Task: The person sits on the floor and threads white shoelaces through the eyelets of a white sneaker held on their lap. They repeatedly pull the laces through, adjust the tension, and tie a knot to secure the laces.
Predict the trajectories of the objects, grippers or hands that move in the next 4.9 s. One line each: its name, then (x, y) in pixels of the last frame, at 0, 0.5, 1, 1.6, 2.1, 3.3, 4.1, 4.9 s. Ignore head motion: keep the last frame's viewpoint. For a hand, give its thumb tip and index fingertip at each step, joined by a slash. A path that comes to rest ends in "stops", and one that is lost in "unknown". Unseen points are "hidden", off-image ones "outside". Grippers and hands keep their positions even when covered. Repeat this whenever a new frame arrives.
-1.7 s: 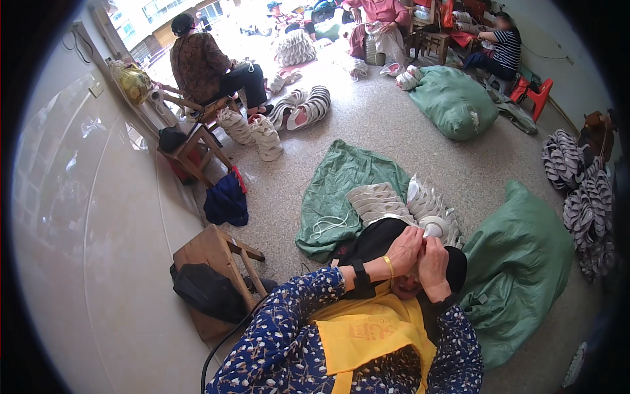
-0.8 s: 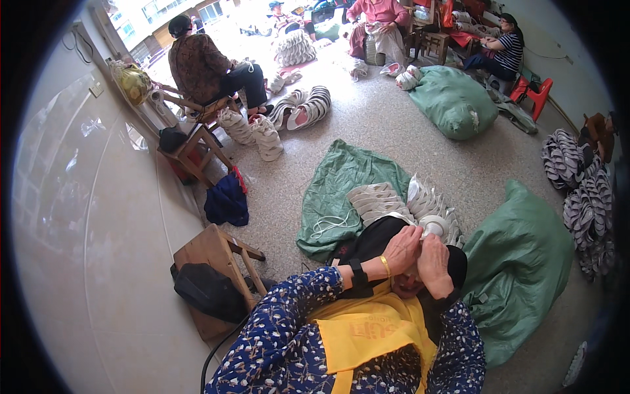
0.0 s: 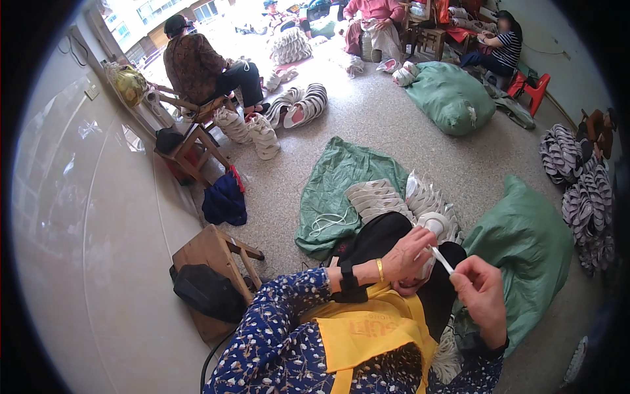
white shoelace: (442, 260) (453, 255) (455, 241) (446, 239) (445, 241) (450, 237) hidden hidden
left hand: (430, 254)/(433, 246) (446, 249)/(445, 248) (455, 238)/(449, 247) (443, 237)/(439, 238) (440, 240)/(439, 241) (423, 250)/(431, 226) (426, 250)/(432, 233) (421, 221)/(418, 217)
right hand: (452, 275)/(457, 280) (470, 247)/(470, 246) (467, 214)/(463, 216) (453, 231)/(449, 227) (452, 229)/(444, 228) (463, 218)/(459, 222) unknown

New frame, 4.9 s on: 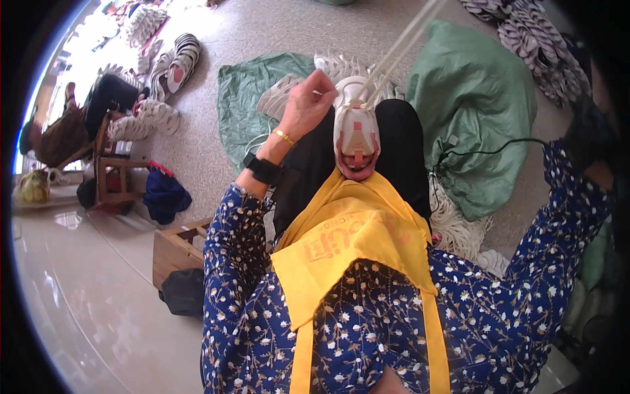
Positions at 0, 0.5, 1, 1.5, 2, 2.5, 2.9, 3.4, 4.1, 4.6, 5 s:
white shoelace: hidden (400, 79) (391, 95) (355, 119) stops
left hand: (336, 92)/(331, 90) (366, 99)/(361, 92) (348, 113)/(338, 108) (287, 163)/(277, 170) (326, 121)/(320, 118) (350, 109)/(344, 105) (348, 111)/(344, 108) (348, 111)/(345, 110) (346, 109)/(344, 113) (348, 109)/(344, 112) (350, 116)/(345, 110)

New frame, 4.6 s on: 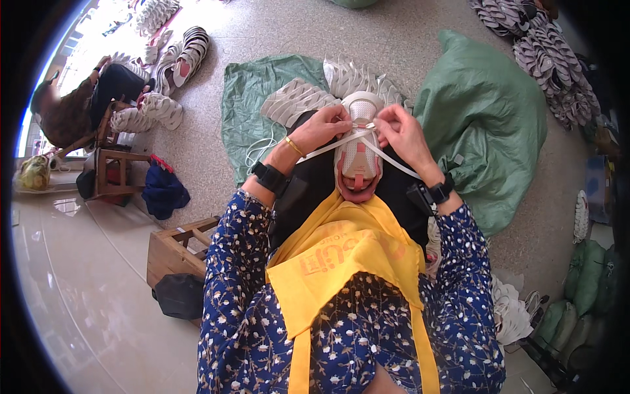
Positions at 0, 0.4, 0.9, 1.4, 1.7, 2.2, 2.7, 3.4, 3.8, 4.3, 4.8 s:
left hand: (352, 124)/(349, 127) (353, 131)/(350, 124) (352, 136)/(346, 129) (328, 141)/(323, 133) (333, 138)/(329, 133) (351, 135)/(344, 130) (346, 127)/(342, 123) (327, 141)/(323, 140) (323, 144)/(318, 143) (255, 146)/(251, 147) (172, 166)/(169, 170)
right hand: (375, 121)/(378, 122) (381, 144)/(387, 148) (390, 147)/(395, 152) (373, 142)/(383, 142) (373, 141)/(382, 137) (373, 131)/(374, 127) (372, 127)/(377, 122) (386, 147)/(382, 140) (394, 147)/(393, 146) (480, 162)/(479, 156) (510, 194)/(509, 189)

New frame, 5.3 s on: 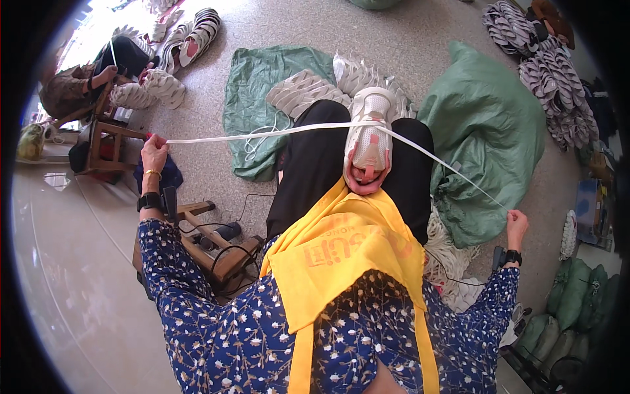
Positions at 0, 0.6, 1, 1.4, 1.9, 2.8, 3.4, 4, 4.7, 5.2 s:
left hand: (165, 142)/(162, 143) (273, 163)/(270, 163) (344, 129)/(339, 131) (354, 117)/(347, 119) (355, 121)/(349, 118) (356, 124)/(349, 120) (356, 123)/(347, 117) (360, 135)/(358, 119) (373, 143)/(364, 134) (362, 137)/(363, 127)
right hand: (510, 213)/(511, 210) (459, 191)/(453, 190) (383, 147)/(373, 137) (390, 133)/(389, 133) (402, 142)/(399, 131) (395, 130)/(398, 125) (388, 141)/(401, 130) (397, 139)/(397, 131) (396, 138)/(395, 136) (374, 130)/(375, 128)

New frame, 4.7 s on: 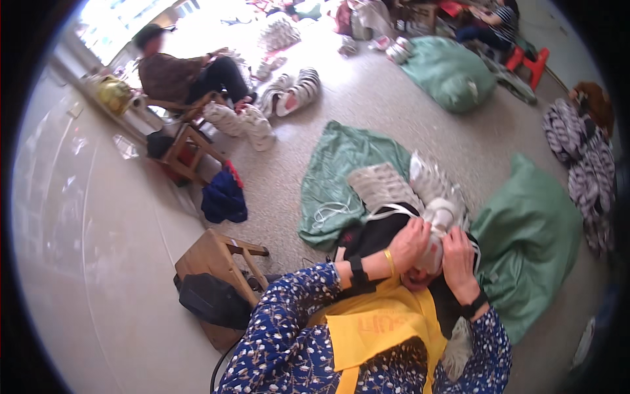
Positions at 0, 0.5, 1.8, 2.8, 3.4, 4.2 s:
white shoelace: (437, 230) (432, 225) (431, 225) (446, 236) (449, 241) (443, 243)
left hand: (428, 244)/(423, 235) (420, 238)/(423, 230) (422, 233)/(426, 219) (430, 215)/(424, 213) (446, 233)/(448, 229) (425, 218)/(418, 229)
right hand: (447, 244)/(447, 242) (432, 235)/(433, 233) (431, 234)/(432, 234) (495, 213)/(487, 213) (520, 214)/(508, 212) (521, 270)/(518, 280)

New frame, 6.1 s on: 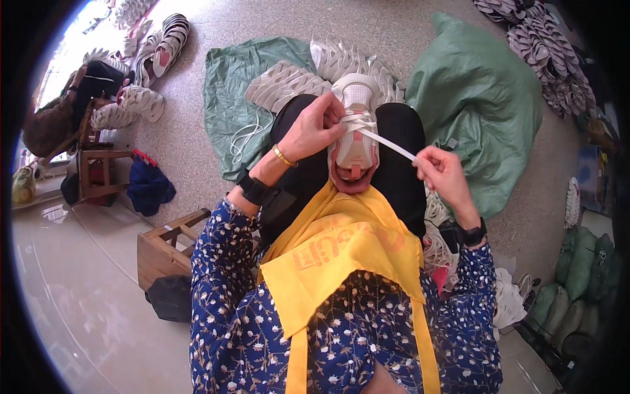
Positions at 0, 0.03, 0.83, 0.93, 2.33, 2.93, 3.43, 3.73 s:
white shoelace: (362, 129) (363, 129) (359, 126) (359, 126) (351, 119) stops
left hand: (345, 127)/(340, 117) (345, 127)/(339, 116) (344, 130)/(335, 128) (342, 131)/(333, 128) (331, 121)/(321, 117) (318, 122)/(314, 120) (266, 135)/(263, 133) (198, 147)/(196, 147)
right hand: (417, 159)/(419, 163) (415, 158)/(417, 161) (374, 114)/(377, 118) (370, 113)/(374, 118) (370, 121)/(374, 116) (390, 135)/(390, 130) (454, 148)/(451, 141) (488, 169)/(485, 163)

